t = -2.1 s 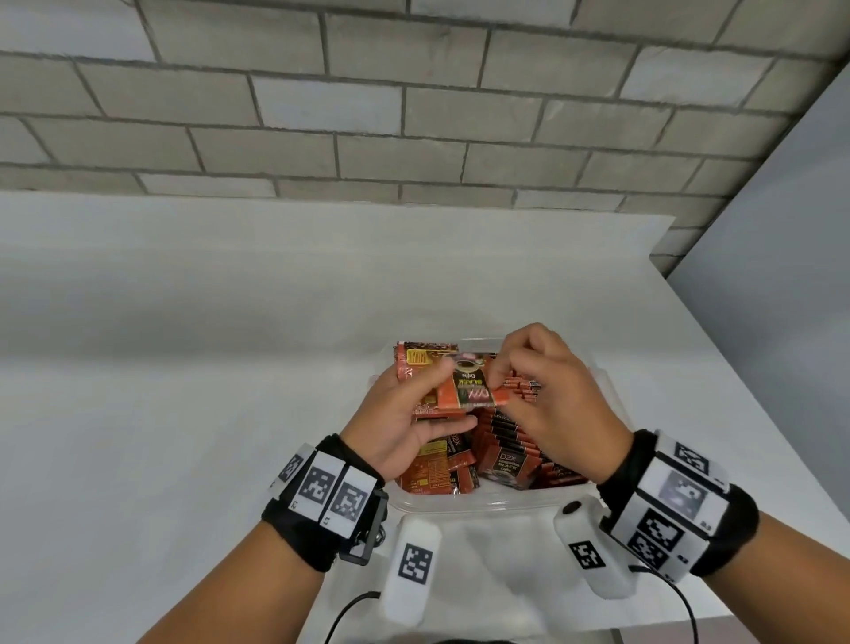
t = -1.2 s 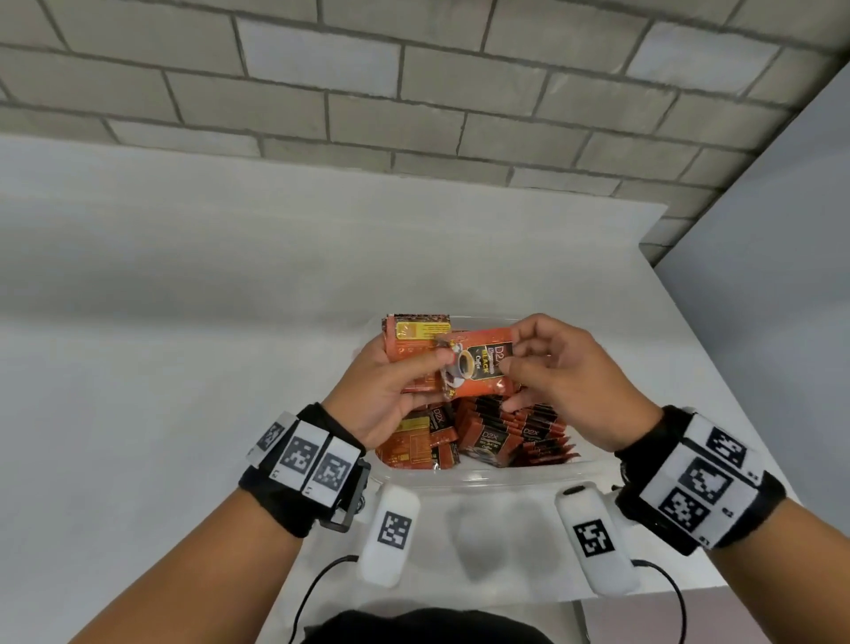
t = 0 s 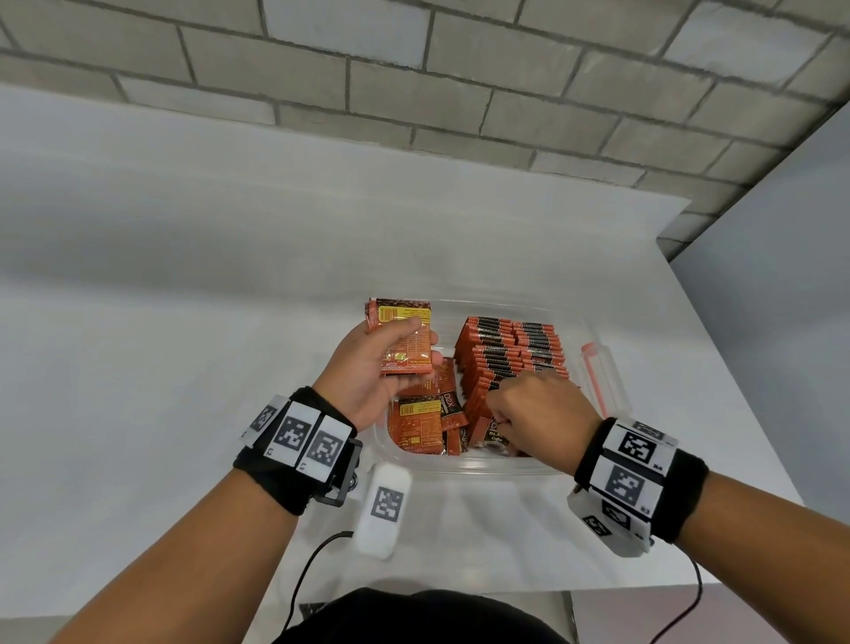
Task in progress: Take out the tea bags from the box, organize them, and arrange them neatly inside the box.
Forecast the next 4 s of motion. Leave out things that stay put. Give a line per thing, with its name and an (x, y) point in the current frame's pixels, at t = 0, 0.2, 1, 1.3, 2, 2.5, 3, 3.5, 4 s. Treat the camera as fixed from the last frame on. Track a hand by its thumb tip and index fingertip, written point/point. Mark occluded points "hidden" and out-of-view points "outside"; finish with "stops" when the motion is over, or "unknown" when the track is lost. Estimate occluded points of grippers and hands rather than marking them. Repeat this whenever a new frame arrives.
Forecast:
orange and black sachet: (402, 336) (402, 338) (483, 361) (453, 349) (498, 356) (503, 439) (502, 442) (509, 437) (509, 437)
orange and black sachet: hidden hidden (446, 325) (444, 329) (440, 339) (413, 345) (415, 349) (484, 360) (545, 358)
left hand: (421, 320)/(425, 318) (417, 320)/(424, 320) (485, 332)/(493, 330) (449, 297)/(475, 320) (455, 316)/(466, 321) (424, 314)/(434, 318) (427, 321)/(438, 322) (491, 363)/(500, 339) (513, 328)/(508, 339)
right hand: (512, 406)/(507, 421) (514, 411)/(508, 422) (490, 351)/(496, 319) (507, 354)/(522, 356) (512, 350)/(510, 328) (514, 419)/(518, 424) (510, 434)/(523, 428) (509, 346)/(504, 316) (557, 344)/(553, 332)

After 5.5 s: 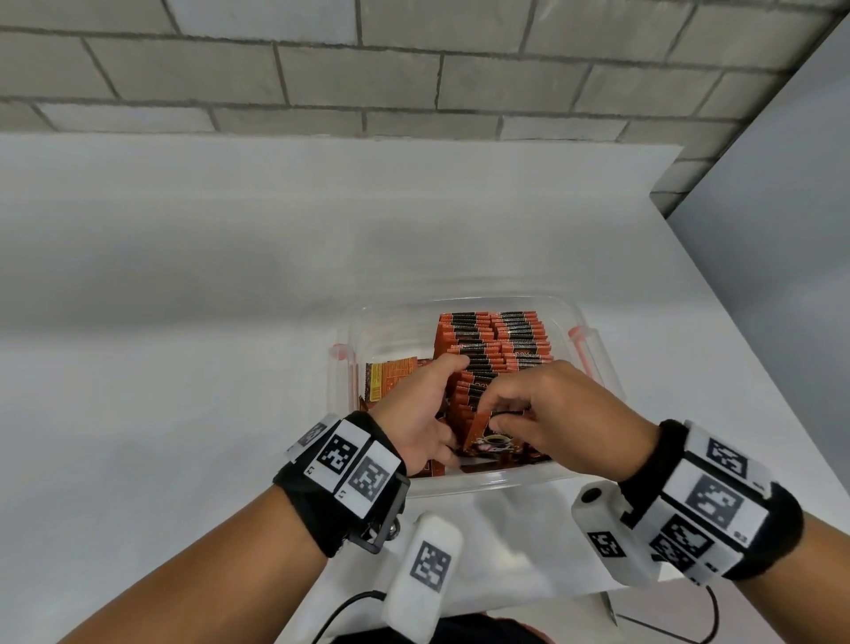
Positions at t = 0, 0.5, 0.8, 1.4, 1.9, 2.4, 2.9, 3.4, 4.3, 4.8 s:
bunch of orange sachets: (392, 380) (392, 380) (392, 380) (392, 380) (383, 423) (390, 422) (386, 394) (396, 438) (434, 333) (435, 313)
left hand: (470, 359)/(477, 372) (466, 359)/(479, 378) (370, 316)/(387, 328) (345, 375)/(331, 358) (343, 375)/(330, 354) (342, 374)/(331, 354) (341, 373)/(335, 362) (341, 373)/(333, 362) (379, 305)/(407, 307) (450, 299)/(471, 282)
right hand: (486, 424)/(473, 419) (476, 437)/(473, 437) (466, 441)/(476, 426) (402, 410)/(409, 375) (398, 448)/(409, 427) (391, 462)/(399, 424) (382, 392)/(383, 367) (395, 423)/(409, 408) (440, 317)/(421, 305) (453, 313)/(484, 266)

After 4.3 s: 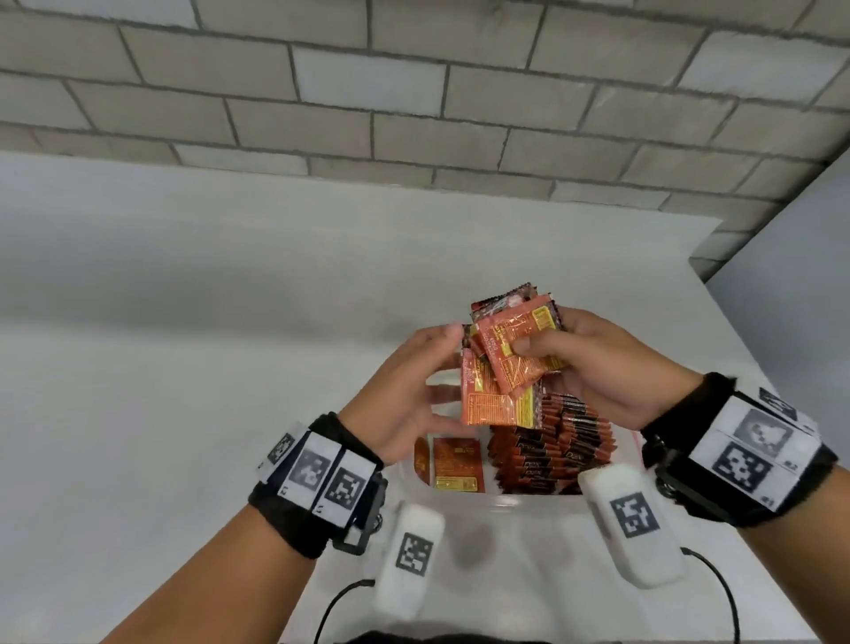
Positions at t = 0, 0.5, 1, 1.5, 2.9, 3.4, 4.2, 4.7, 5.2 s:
bunch of orange sachets: (509, 356) (503, 340) (496, 346) (519, 371) (523, 359) (524, 372) (554, 356) (511, 371) (515, 393)
left hand: (464, 327)/(477, 334) (521, 330)/(535, 318) (520, 331)/(530, 322) (551, 384)/(555, 360) (526, 369)/(531, 348) (516, 362)/(520, 359) (520, 365)/(526, 350) (531, 363)/(545, 351) (546, 391)/(552, 370)
right hand: (509, 344)/(492, 333) (523, 341)/(547, 306) (584, 327)/(585, 312) (557, 362)/(549, 338) (566, 348)/(556, 334) (559, 363)/(549, 344) (568, 358)/(551, 339) (511, 381)/(519, 308) (487, 448)/(491, 314)

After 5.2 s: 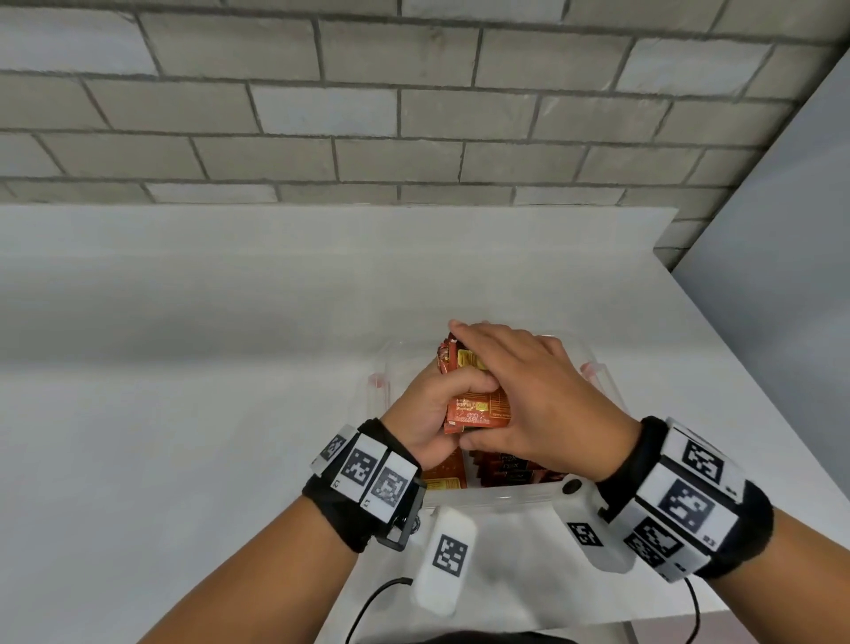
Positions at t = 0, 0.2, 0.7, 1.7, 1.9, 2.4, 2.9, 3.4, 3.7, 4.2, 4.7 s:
bunch of orange sachets: (473, 388) (474, 389) (470, 390) (453, 388) (419, 387) (390, 392) (388, 392) (388, 392) (392, 393) (439, 387) (442, 382)
orange and black sachet: hidden hidden hidden (488, 392) (507, 400) (516, 457) (505, 473) (502, 477) (502, 477) hidden hidden
orange and black sachet: hidden hidden hidden hidden (420, 388) (393, 393) (391, 393) (390, 393) (393, 394) (467, 408) (488, 386)
left hand: (499, 383)/(505, 363) (495, 365)/(503, 339) (483, 364)/(496, 353) (478, 402)/(483, 361) (443, 372)/(448, 353) (404, 373)/(415, 364) (401, 373)/(411, 363) (401, 374)/(411, 363) (398, 371)/(413, 365) (477, 392)/(477, 366) (482, 392)/(485, 352)
right hand: (452, 443)/(446, 316) (448, 442)/(447, 321) (445, 434)/(447, 331) (488, 380)/(475, 338) (515, 387)/(503, 367) (520, 442)/(514, 444) (513, 462)/(509, 463) (517, 468)/(516, 472) (516, 480)/(521, 474) (483, 381)/(481, 344) (492, 375)/(490, 338)

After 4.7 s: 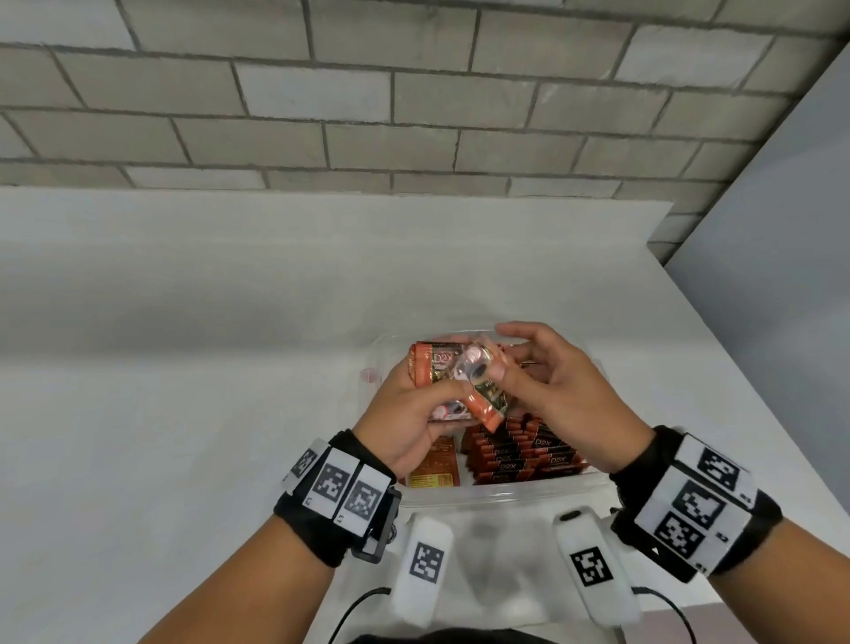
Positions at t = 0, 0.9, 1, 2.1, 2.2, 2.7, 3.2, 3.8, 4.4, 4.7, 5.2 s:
bunch of orange sachets: (437, 378) (390, 388) (391, 388) (393, 388) (398, 390) (438, 381) (388, 392) (391, 395) (394, 394) (421, 393) (459, 402)
orange and black sachet: (483, 382) (498, 465) (499, 465) (496, 474) (497, 476) hidden hidden hidden hidden hidden hidden
orange and black sachet: (440, 378) (392, 390) (392, 390) (394, 389) (399, 393) (480, 409) (515, 459) (499, 474) hidden hidden hidden
orange and black sachet: hidden hidden hidden hidden hidden (437, 376) (390, 393) (393, 396) (395, 395) (425, 395) (519, 366)
left hand: (477, 389)/(480, 348) (410, 375)/(418, 360) (410, 375)/(417, 360) (391, 362)/(420, 355) (396, 372)/(422, 363) (476, 392)/(479, 367) (397, 366)/(408, 362) (403, 373)/(412, 367) (395, 371)/(412, 367) (432, 377)/(442, 363) (473, 361)/(493, 368)
right hand: (488, 372)/(486, 333) (505, 461)/(493, 453) (504, 455)/(486, 440) (508, 466)/(509, 467) (511, 470)/(511, 467) (477, 408)/(485, 370) (527, 444)/(514, 449) (511, 464)/(508, 466) (512, 477)/(524, 473) (522, 380)/(521, 371) (531, 364)/(537, 349)

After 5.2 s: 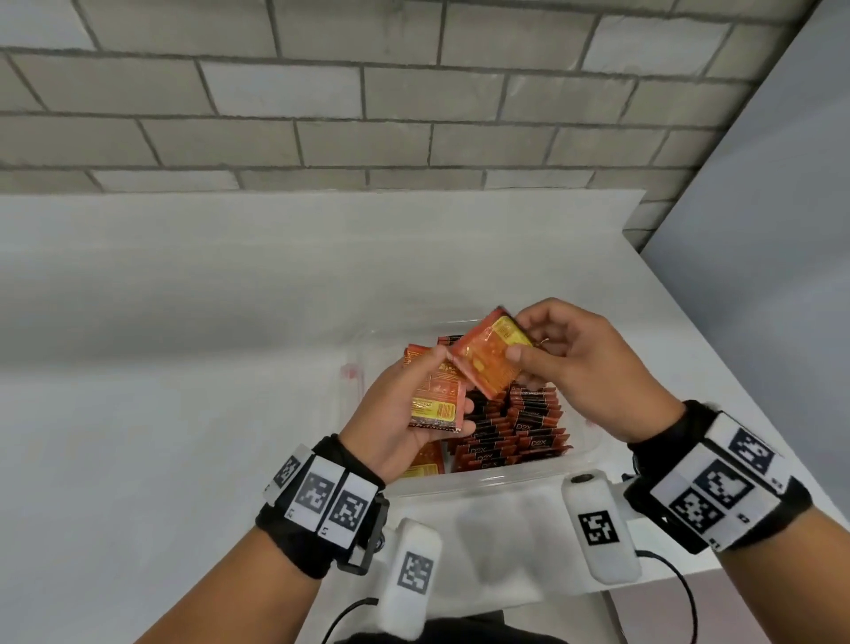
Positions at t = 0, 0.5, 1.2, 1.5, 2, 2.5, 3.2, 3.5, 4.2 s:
bunch of orange sachets: (436, 390) (418, 369) (416, 392) (426, 399) (424, 401) (437, 402) (418, 380) (437, 387) (432, 378)
orange and black sachet: (493, 352) (464, 371) (552, 436) (542, 448) (537, 452) hidden hidden hidden hidden
orange and black sachet: (437, 392) (418, 371) (418, 394) (427, 400) (425, 402) (446, 405) (453, 363) (478, 386) (486, 385)
left hand: (447, 349)/(469, 356) (455, 355)/(459, 338) (437, 367)/(449, 359) (448, 376)/(457, 368) (447, 376)/(456, 370) (451, 382)/(459, 367) (451, 375)/(457, 357) (471, 382)/(477, 361) (474, 378)/(473, 356)
right hand: (504, 350)/(509, 335) (479, 363)/(480, 328) (562, 424)/(549, 425) (548, 443)/(539, 439) (550, 446)/(549, 445) (514, 405)/(510, 397) (470, 390)/(475, 366) (482, 375)/(465, 317) (484, 380)/(470, 322)

